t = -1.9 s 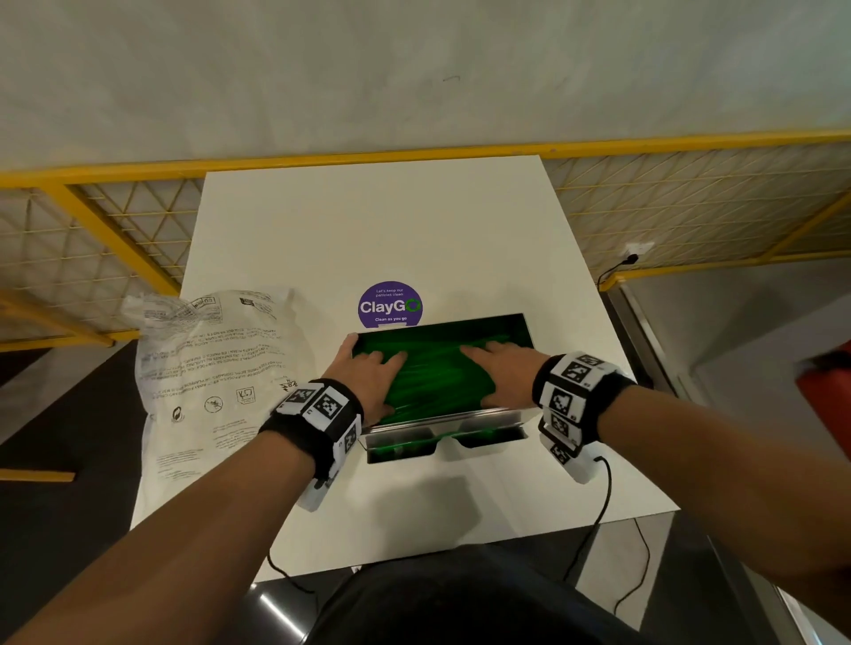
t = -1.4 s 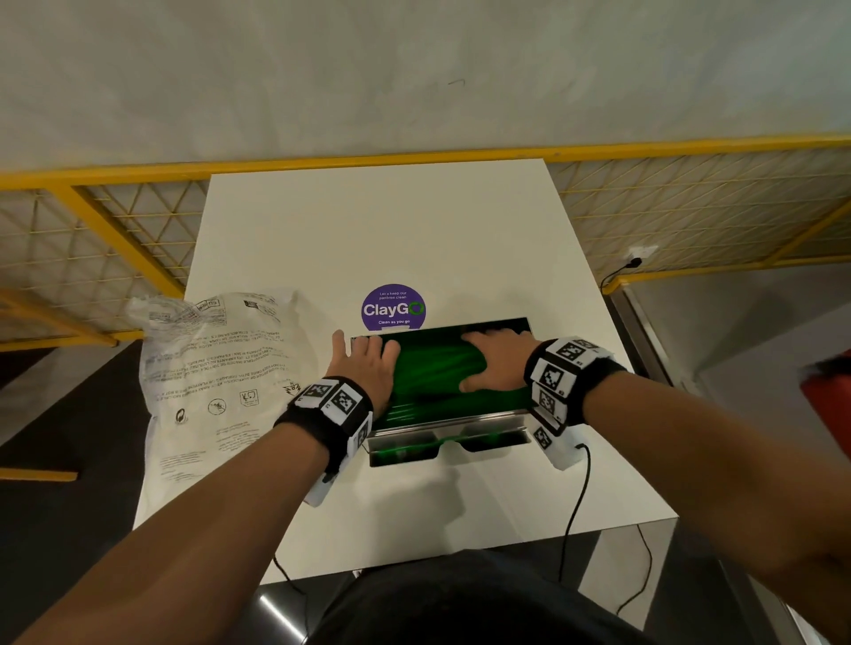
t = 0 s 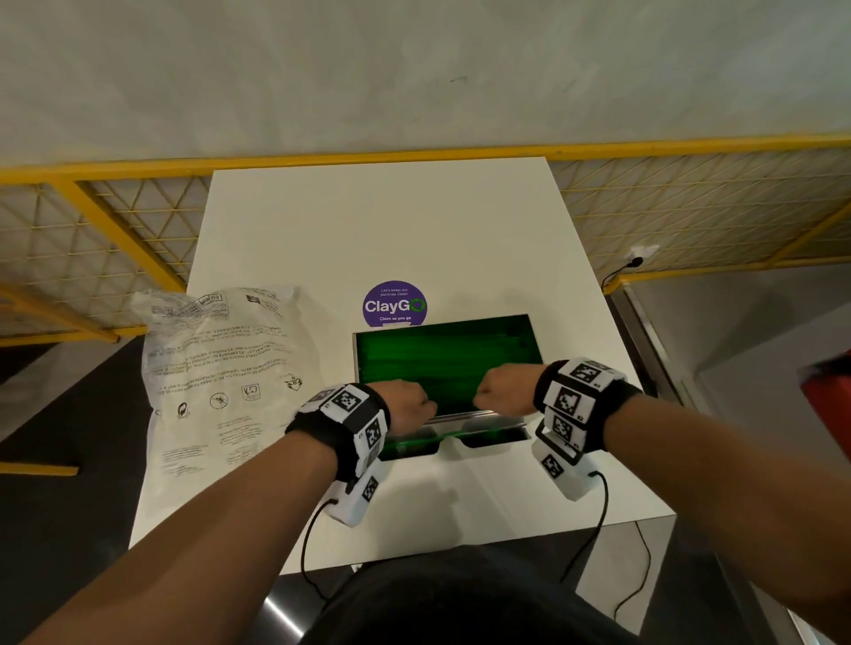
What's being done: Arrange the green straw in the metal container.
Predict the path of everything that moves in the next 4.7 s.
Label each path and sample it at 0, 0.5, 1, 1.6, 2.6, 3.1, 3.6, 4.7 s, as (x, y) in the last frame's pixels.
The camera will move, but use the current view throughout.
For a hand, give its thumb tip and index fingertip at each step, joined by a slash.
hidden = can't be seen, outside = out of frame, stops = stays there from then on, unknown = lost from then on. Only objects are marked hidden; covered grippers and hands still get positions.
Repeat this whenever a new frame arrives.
left hand: (435, 403)/(414, 424) (454, 406)/(416, 431) (453, 419)/(408, 433) (451, 435)/(413, 425) (435, 389)/(408, 395) (411, 400)/(412, 360) (400, 419)/(403, 369) (408, 387)/(410, 362)
right hand: (478, 394)/(504, 414) (464, 399)/(486, 417) (482, 393)/(492, 406) (474, 397)/(504, 415) (471, 379)/(464, 354) (483, 398)/(466, 346) (477, 405)/(473, 373) (490, 374)/(475, 357)

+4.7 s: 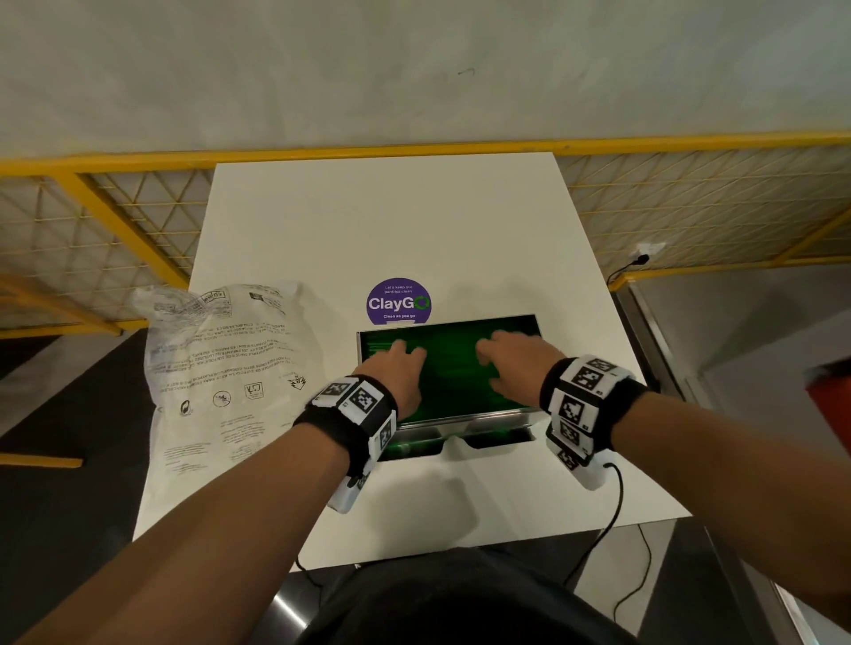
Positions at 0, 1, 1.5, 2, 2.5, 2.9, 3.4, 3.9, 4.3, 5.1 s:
left hand: (412, 387)/(415, 362) (397, 381)/(406, 374) (419, 376)/(420, 370) (430, 497)/(425, 460) (430, 495)/(420, 432) (422, 488)/(411, 440) (415, 485)/(411, 447) (403, 381)/(406, 368) (383, 414)/(411, 362) (390, 397)/(393, 367)
right hand: (495, 375)/(481, 357) (503, 376)/(476, 357) (478, 383)/(475, 367) (506, 470)/(494, 444) (497, 477)/(490, 417) (501, 471)/(500, 425) (509, 479)/(497, 422) (506, 364)/(488, 339) (504, 403)/(478, 351) (479, 395)/(490, 390)

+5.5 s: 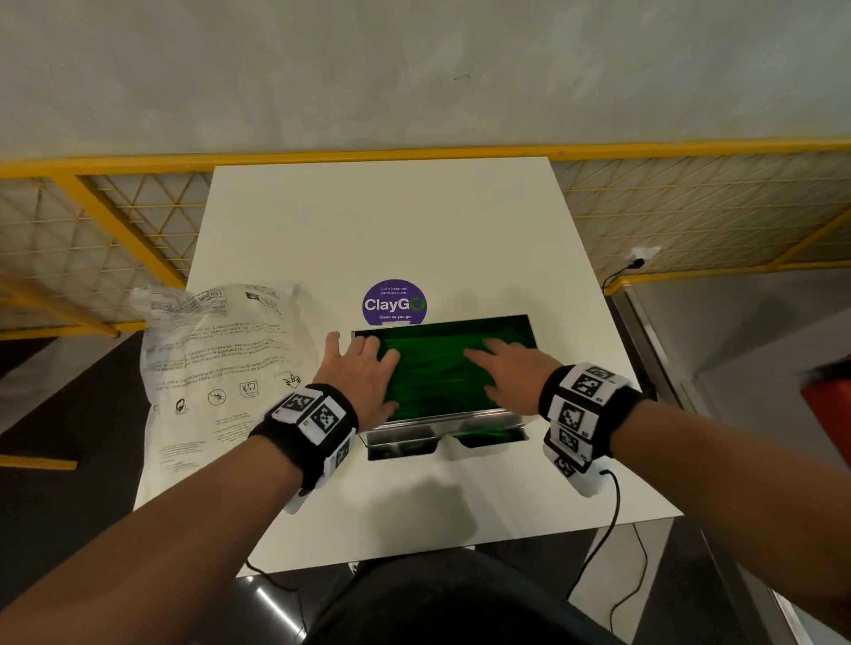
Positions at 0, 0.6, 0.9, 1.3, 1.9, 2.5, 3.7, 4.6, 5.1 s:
left hand: (401, 400)/(391, 350) (425, 392)/(418, 359) (381, 373)/(394, 366) (395, 382)/(408, 364) (403, 392)/(413, 357) (426, 392)/(415, 375) (448, 401)/(439, 372) (455, 412)/(438, 379) (455, 412)/(438, 380)
right hand: (485, 387)/(465, 350) (480, 389)/(468, 352) (483, 384)/(471, 361) (493, 378)/(485, 364) (486, 374)/(480, 355) (475, 358)/(491, 366) (480, 413)/(468, 412) (501, 468)/(503, 432) (512, 459)/(510, 444)

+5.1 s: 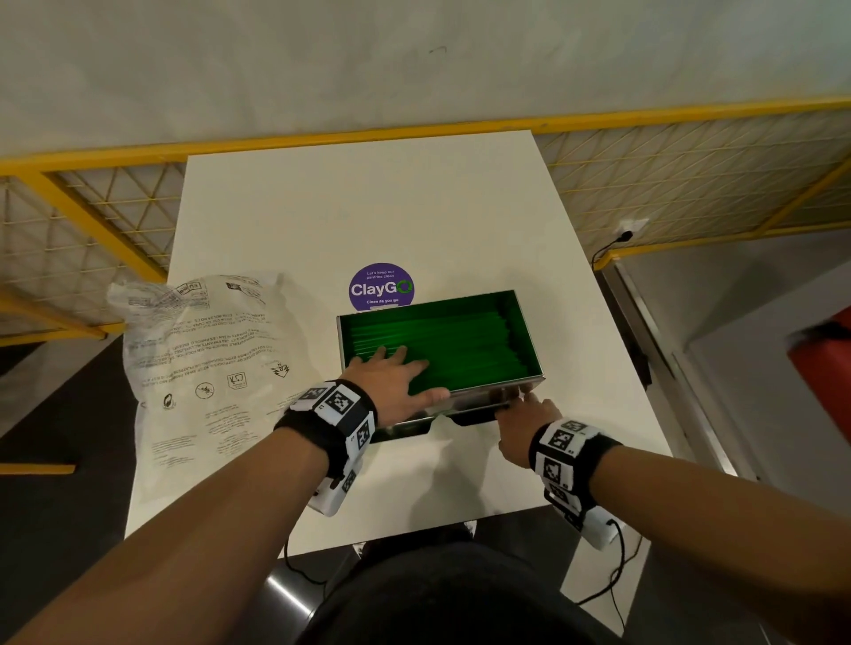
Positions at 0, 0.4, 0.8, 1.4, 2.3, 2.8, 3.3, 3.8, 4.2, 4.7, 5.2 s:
pair of green straws: hidden hidden hidden hidden hidden hidden hidden hidden (459, 415) (548, 425) (452, 342)
left hand: (445, 390)/(427, 361) (446, 391)/(427, 359) (440, 369)/(426, 351) (417, 365)/(410, 338) (420, 364)/(411, 340) (418, 365)/(410, 343) (419, 365)/(408, 345) (418, 365)/(409, 344) (418, 363)/(410, 342) (419, 361)/(415, 333) (390, 287)/(395, 272)
right hand: (505, 435)/(503, 420) (511, 440)/(489, 385) (506, 443)/(480, 397) (494, 386)/(505, 399) (515, 416)/(515, 413) (497, 419)/(496, 412) (485, 419)/(490, 413) (485, 415)/(489, 420) (511, 413)/(509, 418) (631, 407)/(630, 417) (541, 309)/(543, 316)

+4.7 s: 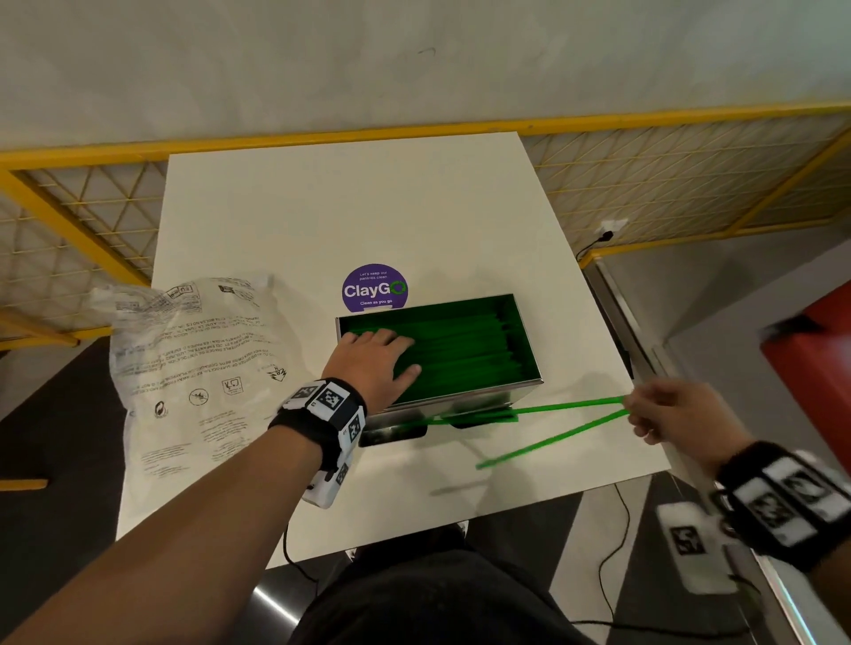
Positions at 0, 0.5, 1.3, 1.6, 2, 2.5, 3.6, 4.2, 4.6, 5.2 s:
pair of green straws: (548, 422) (453, 342) hidden hidden hidden hidden hidden hidden hidden hidden
left hand: (420, 362)/(413, 334) (395, 288)/(397, 273) (375, 398)/(406, 333) (373, 378)/(392, 329) (400, 374)/(398, 331) (394, 374)/(409, 361) (404, 373)/(397, 366) (386, 360)/(390, 327) (415, 373)/(402, 326) (380, 370)/(389, 365)
right hand: (628, 402)/(627, 412) (541, 308)/(544, 315) (471, 388)/(442, 324) (480, 372)/(454, 316) (476, 367)/(450, 319) (479, 369)/(467, 363) (472, 364)/(466, 366) (466, 362)/(457, 321) (463, 375)/(460, 330) (477, 366)/(465, 359)

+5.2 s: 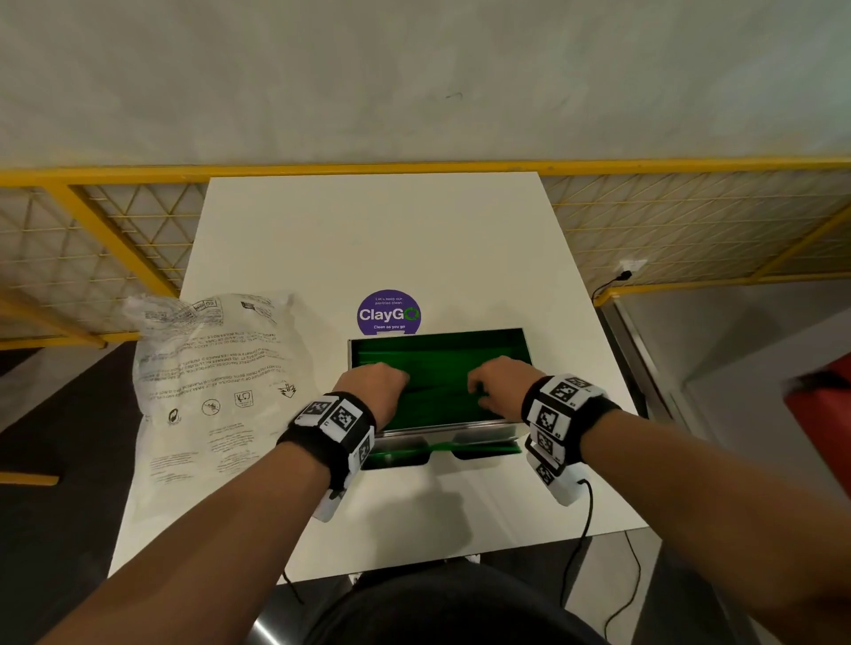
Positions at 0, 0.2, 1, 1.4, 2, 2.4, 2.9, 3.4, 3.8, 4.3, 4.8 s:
left hand: (386, 394)/(396, 390) (404, 398)/(402, 378) (409, 388)/(396, 353) (413, 391)/(405, 365) (411, 390)/(398, 373) (415, 399)/(399, 375) (404, 393)/(403, 361) (412, 389)/(395, 366) (416, 384)/(410, 361) (414, 385)/(410, 369) (414, 387)/(409, 371)
right hand: (483, 398)/(471, 389) (481, 386)/(466, 366) (481, 393)/(467, 354) (472, 395)/(466, 369) (472, 391)/(469, 377) (469, 400)/(460, 381) (477, 390)/(471, 358) (477, 381)/(476, 367) (502, 464)/(504, 463) (513, 447)/(504, 429) (519, 449)/(506, 434)

